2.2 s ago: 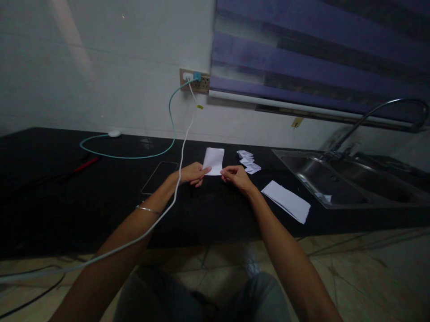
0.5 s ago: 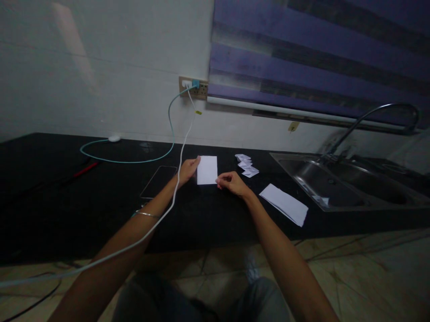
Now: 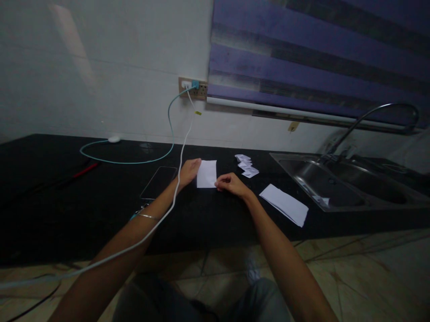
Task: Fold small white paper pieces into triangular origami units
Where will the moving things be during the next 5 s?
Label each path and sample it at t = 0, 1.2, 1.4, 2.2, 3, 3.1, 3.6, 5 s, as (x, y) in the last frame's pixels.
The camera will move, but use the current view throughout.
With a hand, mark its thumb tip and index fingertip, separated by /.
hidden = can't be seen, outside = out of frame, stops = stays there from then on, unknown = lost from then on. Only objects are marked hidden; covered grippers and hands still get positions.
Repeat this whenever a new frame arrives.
small white paper piece: (206, 174) (215, 173) (214, 175) (215, 175) (218, 172) (218, 172) (214, 178) (216, 176)
left hand: (203, 159)/(200, 169) (207, 171)/(209, 169) (207, 171)/(209, 169) (214, 174)/(212, 181) (216, 176)/(207, 186) (216, 177)/(207, 186) (213, 174)/(211, 181) (213, 169)/(208, 182)
right hand: (216, 184)/(218, 188) (221, 174)/(217, 172) (222, 173)/(218, 169) (222, 171)/(218, 174) (220, 174)/(221, 175) (219, 175)/(220, 174) (216, 180)/(214, 177) (213, 180)/(217, 165)

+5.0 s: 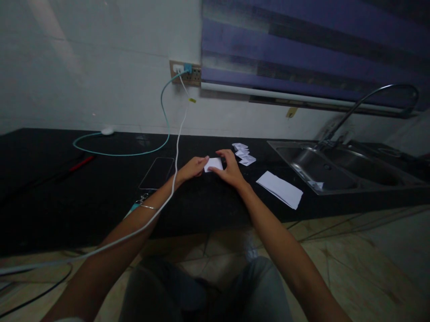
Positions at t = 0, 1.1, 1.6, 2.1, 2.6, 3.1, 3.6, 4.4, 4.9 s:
left hand: (210, 158)/(206, 170) (213, 162)/(214, 164) (218, 162)/(218, 169) (215, 158)/(215, 169) (214, 157)/(212, 168) (212, 159)/(208, 168) (214, 160)/(211, 168) (217, 167)/(214, 172) (218, 167)/(214, 171)
right hand: (210, 168)/(214, 154) (214, 163)/(214, 164) (219, 158)/(218, 160) (219, 157)/(218, 158) (219, 157)/(218, 158) (215, 160)/(220, 155) (216, 161)/(221, 160) (218, 158)/(225, 160) (221, 155)/(230, 159)

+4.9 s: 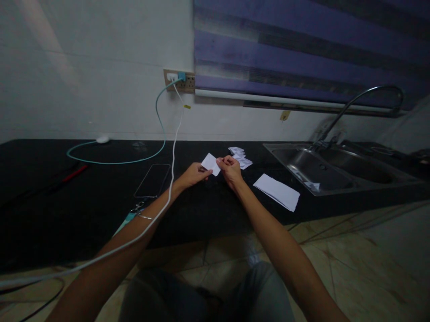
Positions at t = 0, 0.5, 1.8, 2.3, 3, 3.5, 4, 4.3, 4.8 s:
small white paper piece: (211, 165) (209, 161) (209, 155) (205, 155) (203, 156) stops
left hand: (214, 172)/(211, 176) (206, 162)/(205, 161) (207, 159)/(203, 151) (212, 158)/(209, 166) (207, 159)/(203, 169) (208, 159)/(202, 169) (207, 156)/(204, 172) (201, 153)/(199, 171) (209, 160)/(207, 176)
right hand: (217, 160)/(226, 164) (211, 167)/(211, 165) (215, 161)/(217, 162) (210, 164)/(212, 163) (209, 165)/(211, 164) stops

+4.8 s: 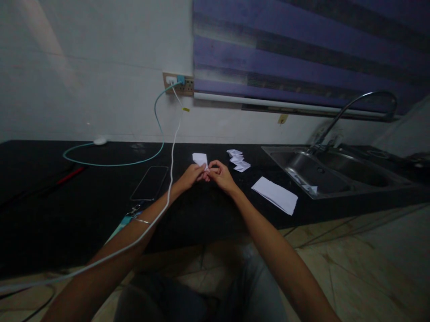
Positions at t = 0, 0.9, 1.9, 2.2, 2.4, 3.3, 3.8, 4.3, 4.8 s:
small white paper piece: (200, 160) (200, 163) (202, 166) (203, 167) (202, 168) (206, 164) (204, 166) stops
left hand: (207, 163)/(205, 179) (203, 160)/(201, 171) (206, 162)/(207, 172) (206, 163)/(207, 171) (207, 166)/(207, 172) (209, 173)/(205, 178) (206, 170)/(205, 174) stops
right hand: (206, 171)/(210, 169) (206, 171)/(205, 168) (208, 172)/(206, 170) (209, 171)/(208, 170) (209, 172)/(208, 171) (210, 168)/(210, 168) (208, 171)/(209, 173) (209, 171)/(206, 158) (208, 171)/(205, 164)

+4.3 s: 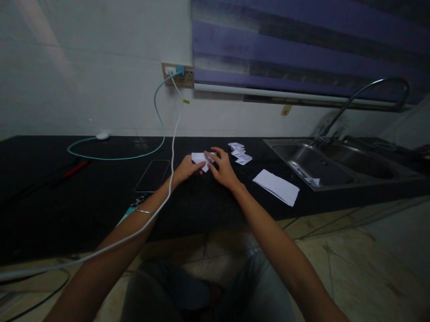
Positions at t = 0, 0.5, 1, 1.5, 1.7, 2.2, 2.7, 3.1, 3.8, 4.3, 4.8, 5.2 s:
small white paper piece: (203, 160) (203, 162) (206, 163) (209, 169) (209, 168) (206, 167) (206, 169) (207, 166) (207, 162) (206, 162) (205, 160) (207, 163)
left hand: (207, 163)/(206, 163) (207, 165)/(207, 165) (209, 167)/(207, 167) (207, 168)/(207, 163) (206, 171)/(204, 166) (206, 171)/(205, 172) (206, 171)/(206, 169) (206, 168)/(207, 167) (200, 165)/(204, 161) (208, 163)/(207, 165) (205, 161)/(204, 160) (207, 164)/(208, 162)
right hand: (210, 164)/(206, 150) (209, 164)/(206, 157) (211, 165)/(211, 161) (213, 166)/(212, 163) (213, 166)/(212, 163) (212, 169)/(211, 162) (212, 171)/(212, 167) (210, 167)/(208, 166) (214, 165)/(209, 161) (213, 166)/(207, 163) (217, 161)/(216, 151) (210, 163)/(210, 166)

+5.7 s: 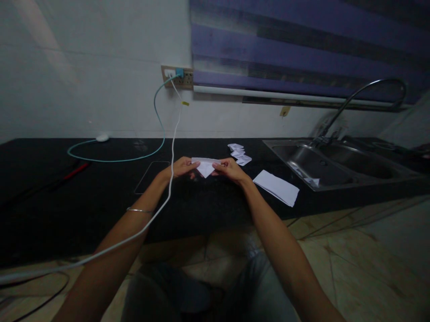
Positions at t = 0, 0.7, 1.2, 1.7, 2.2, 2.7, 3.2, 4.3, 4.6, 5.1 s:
small white paper piece: (206, 166) (208, 160) (206, 158) (205, 158) (208, 156) (207, 153) (208, 153) (208, 158) (201, 167) (199, 160)
left hand: (204, 165)/(200, 174) (204, 161)/(205, 161) (206, 159)/(207, 158) (206, 158)/(207, 158) (203, 157)/(205, 159) (204, 157)/(204, 146) (203, 157)/(200, 142) (205, 162)/(212, 164) (206, 158)/(209, 167) (197, 150)/(207, 161)
right hand: (214, 165)/(210, 168) (215, 159)/(213, 161) (216, 156)/(214, 158) (214, 158)/(212, 159) (215, 155)/(213, 158) (217, 155)/(214, 155) (215, 155)/(214, 156) (219, 154)/(214, 161) (212, 160)/(209, 159) (212, 161)/(208, 156)

